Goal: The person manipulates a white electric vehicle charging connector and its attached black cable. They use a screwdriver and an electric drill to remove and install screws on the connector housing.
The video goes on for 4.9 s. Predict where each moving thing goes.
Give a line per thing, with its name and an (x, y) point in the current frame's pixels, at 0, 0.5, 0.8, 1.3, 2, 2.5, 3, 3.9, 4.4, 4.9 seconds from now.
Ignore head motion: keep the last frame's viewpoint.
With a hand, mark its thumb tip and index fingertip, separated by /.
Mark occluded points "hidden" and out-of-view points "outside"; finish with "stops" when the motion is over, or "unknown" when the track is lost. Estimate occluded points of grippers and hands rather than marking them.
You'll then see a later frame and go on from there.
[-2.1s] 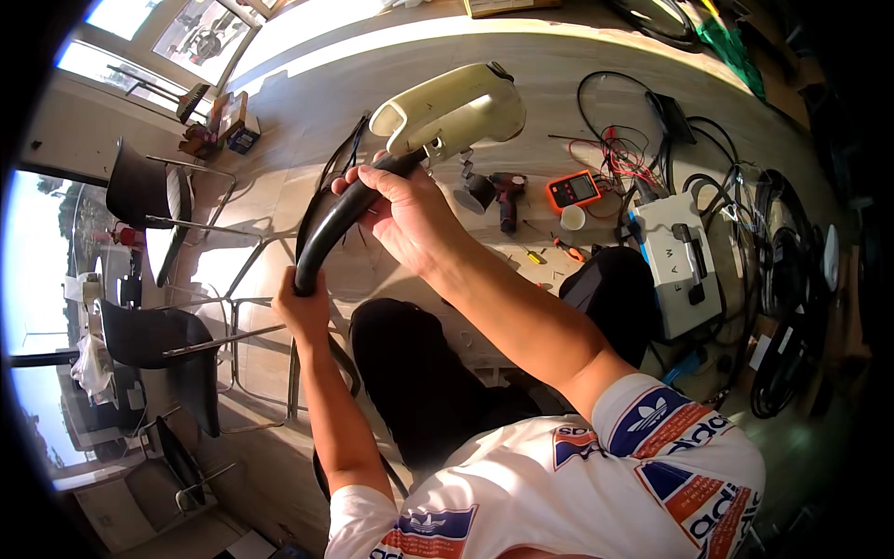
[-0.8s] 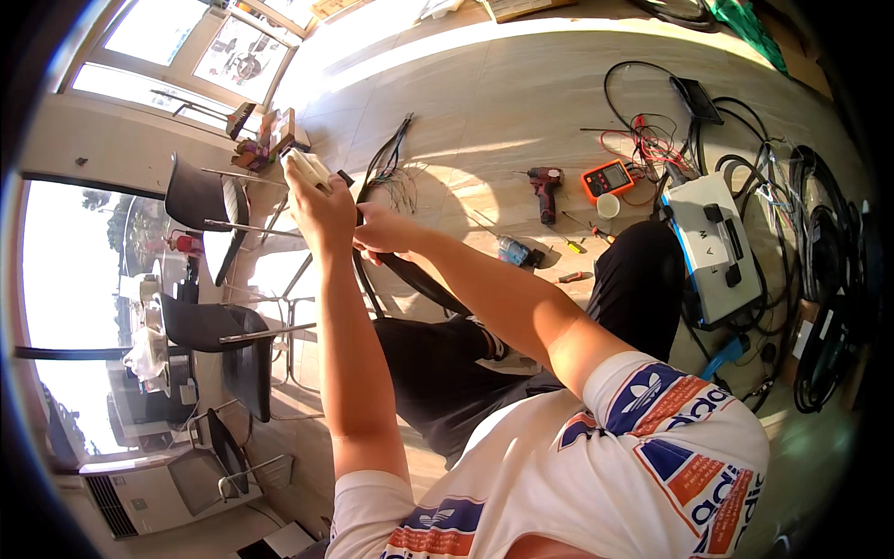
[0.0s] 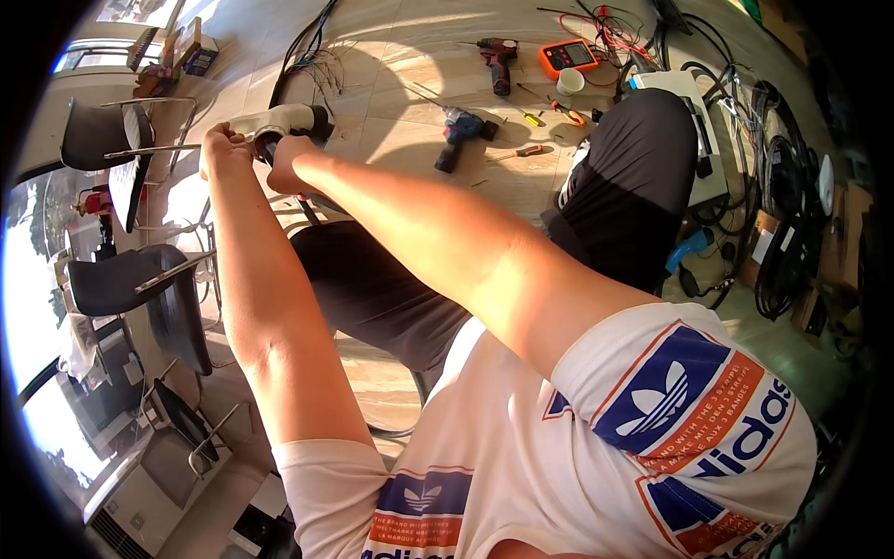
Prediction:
white EV charging connector with black cable: (274, 123) (302, 112) (303, 110) (293, 103) (281, 104) (288, 91) (275, 84) (290, 90) (269, 88) (268, 74)
left hand: (226, 121)/(220, 134) (257, 113)/(256, 122) (250, 112)/(250, 123) (237, 86)/(240, 88) (251, 61)/(255, 66) (240, 57)/(248, 62) (241, 67)/(254, 61) (299, 101)/(279, 82) (279, 105)/(271, 95) (283, 98)/(282, 94)
right hand: (283, 179)/(290, 186) (302, 182)/(315, 182) (309, 179)/(320, 180) (294, 165)/(312, 167) (302, 147)/(318, 149) (313, 151)/(325, 128) (330, 147)/(341, 122) (336, 132)/(342, 116) (326, 153)/(330, 131) (330, 144)/(334, 122)

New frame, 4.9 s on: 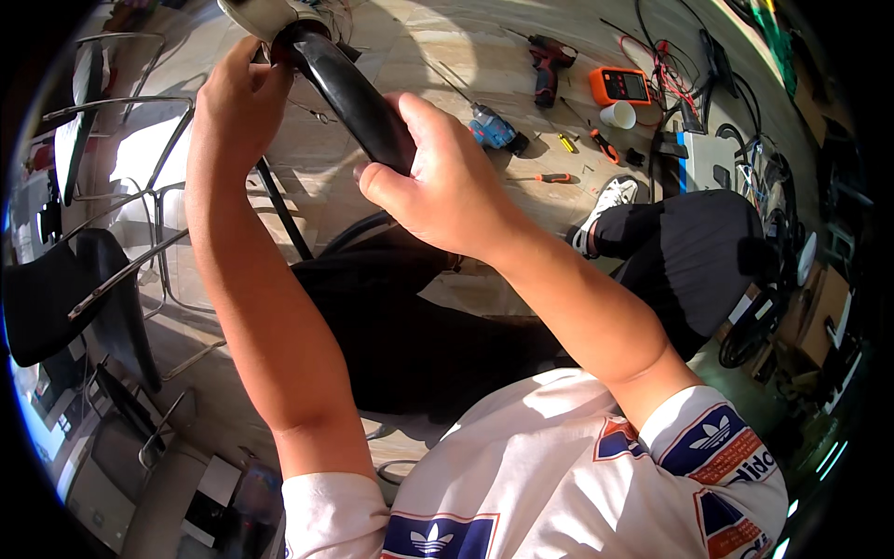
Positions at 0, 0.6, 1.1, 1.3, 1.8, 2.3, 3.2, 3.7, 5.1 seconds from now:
white EV charging connector with black cable: (268, 17) (368, 48) (627, 69) (713, 207) (691, 343) (688, 198) outside outside hidden
left hand: (283, 61)/(281, 52) (267, 63)/(333, 77) outside (500, 102)/outside (532, 431)/(502, 124) (444, 109)/(440, 88) (565, 131)/(529, 110) (454, 49)/(423, 43) (394, 28)/(361, 44)
right hand: (365, 175)/(372, 130) (495, 230)/(510, 204) (664, 241)/(650, 165) (788, 328)/(765, 179) (720, 401)/(725, 331) (711, 321)/(703, 283) outside (551, 158)/(555, 150) outside

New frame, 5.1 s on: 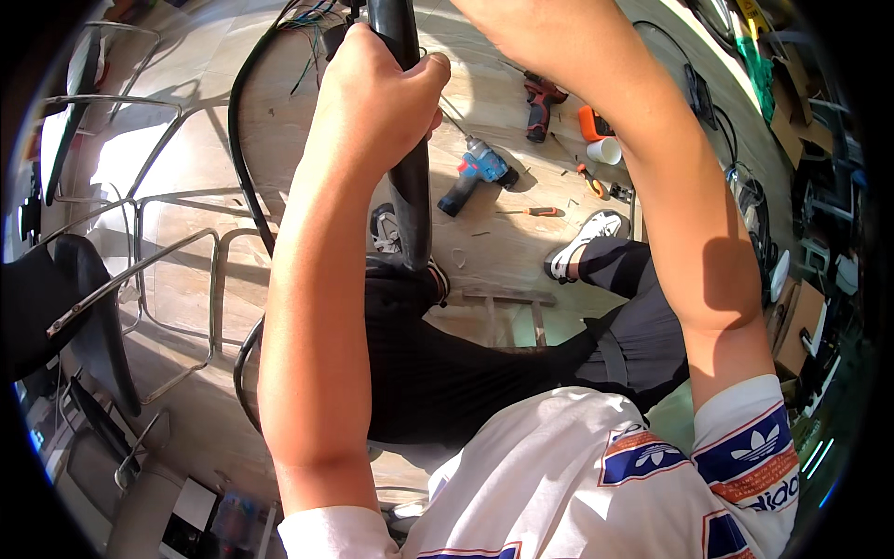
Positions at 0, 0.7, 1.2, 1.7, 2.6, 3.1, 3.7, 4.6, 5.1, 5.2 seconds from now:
white EV charging connector with black cable: hidden hidden hidden (386, 40) (393, 35) (416, 29) outside (428, 8) (439, 2) (439, 5)
small yellow and black screwdriver: hidden hidden hidden hidden hidden hidden hidden hidden (571, 39) (555, 26)
left hand: (447, 60)/(406, 69) (467, 52)/(428, 36) (455, 51)/(435, 41) (469, 56)/(452, 46) (474, 69)/(448, 73) (483, 73)/(456, 77) (498, 62)/(463, 55) (472, 84)/(448, 80) (484, 77)/(456, 78) (478, 78)/(449, 80)
right hand: outside outside outside outside (425, 6)/outside (450, 9)/(458, 6) outside outside (573, 51)/(559, 43) (554, 33)/(544, 27)

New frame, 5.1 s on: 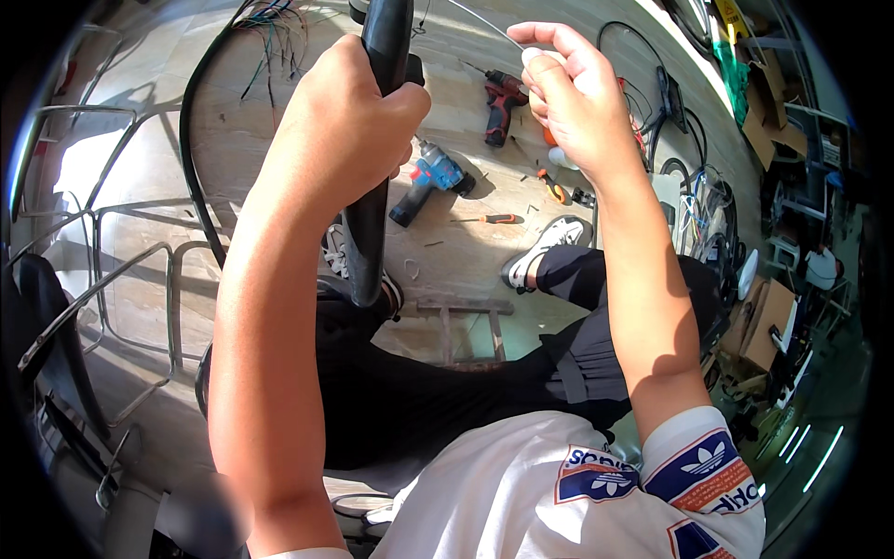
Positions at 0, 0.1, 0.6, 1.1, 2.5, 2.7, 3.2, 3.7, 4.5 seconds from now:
white EV charging connector with black cable: (360, 7) (360, 11) (353, 4) outside outside outside outside outside outside
small yellow and black screwdriver: (514, 43) (494, 29) (461, 31) (431, 36) outside outside outside hidden hidden
left hand: (411, 93)/(381, 95) (405, 94)/(373, 98) (419, 88)/(385, 94) (400, 87)/(368, 91) (460, 120)/(411, 111) (477, 144)/(434, 117) (532, 166)/(489, 142) (519, 51)/(411, 8) (514, 42)/(500, 40)
right hand: (521, 54)/(507, 45) (500, 34)/(489, 28) (450, 3)/outside (439, 45)/(424, 34) outside outside outside outside outside/(591, 18)

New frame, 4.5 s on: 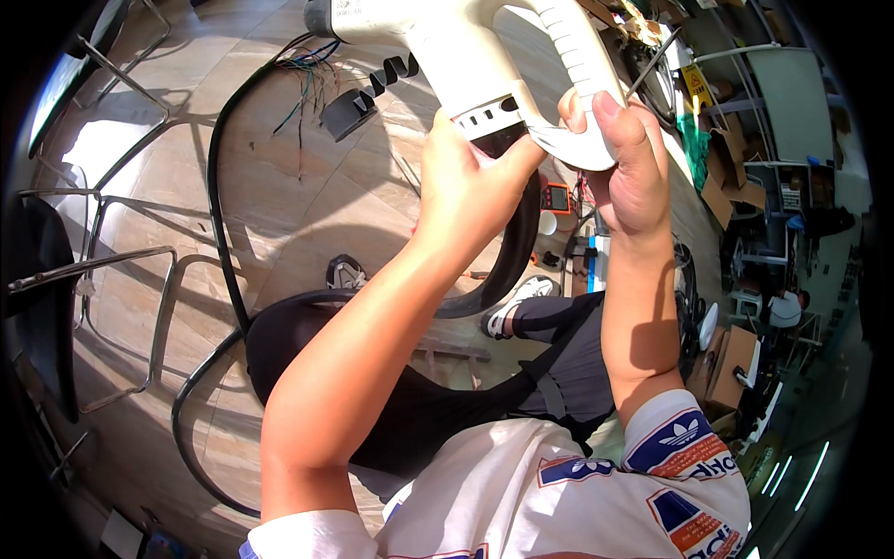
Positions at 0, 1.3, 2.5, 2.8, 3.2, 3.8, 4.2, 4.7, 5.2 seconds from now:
white EV charging connector with black cable: (461, 49) (483, 45) (462, 65) (486, 82) (472, 73) (366, 11) (348, 39) (387, 45) (397, 51)
small yellow and black screwdriver: (645, 73) (652, 50) (658, 94) (663, 101) (657, 112) (517, 163) (481, 257) (499, 245) (501, 261)
long orange and black screwdriver: (532, 257) (532, 257) (532, 257) (532, 257) (532, 257) (532, 257) (532, 257) (532, 257) (524, 240)
left hand: (540, 136)/(530, 133) (542, 140)/(520, 93) (588, 184)/(536, 114) (588, 200)/(549, 133) (582, 189)/(547, 137) (352, 32)/(400, 52) (332, 55)/(384, 77) (374, 61)/(413, 85) (389, 71)/(419, 96)
right hand: (606, 92)/(575, 129) (626, 55)/(574, 45) (671, 136)/(599, 126) (671, 145)/(605, 140) (659, 147)/(598, 138) (504, 165)/(496, 171) (477, 261)/(476, 262) (481, 256)/(486, 252) (509, 253)/(514, 245)

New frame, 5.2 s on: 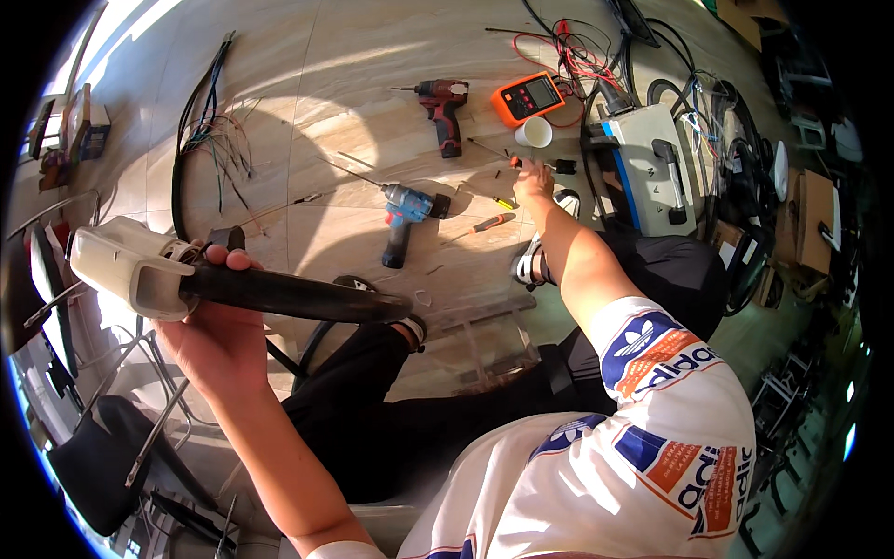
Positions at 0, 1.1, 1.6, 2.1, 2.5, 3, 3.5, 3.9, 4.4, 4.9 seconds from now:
white EV charging connector with black cable: (136, 266) (89, 263) (109, 283) (119, 272) (110, 258) (113, 287) (102, 274) (61, 323) (95, 248) hidden
small yellow and black screwdriver: (503, 204) (503, 204) (503, 204) (491, 193) (290, 382) (175, 439) (145, 442) (131, 524) (80, 371) hidden
long orange and black screwdriver: (522, 164) (477, 179) (513, 175) (527, 178) stops
left hand: (147, 290)/(196, 245) (98, 297)/(132, 238) (120, 297)/(152, 257) (125, 288)/(168, 243) (104, 289)/(163, 225) (110, 292)/(149, 240) (91, 311)/(126, 225) (60, 368)/(60, 274) (268, 296)/(225, 276) (240, 238)/(249, 238)
right hand: (517, 178)/(520, 165) (491, 181)/(495, 160) (520, 187)/(522, 173) (488, 196)/(491, 187) (318, 280)/(312, 256) (206, 329)/(182, 328) (167, 329)/(153, 316) (105, 402)/(90, 373) (72, 272)/(68, 242) (174, 125)/(166, 107)

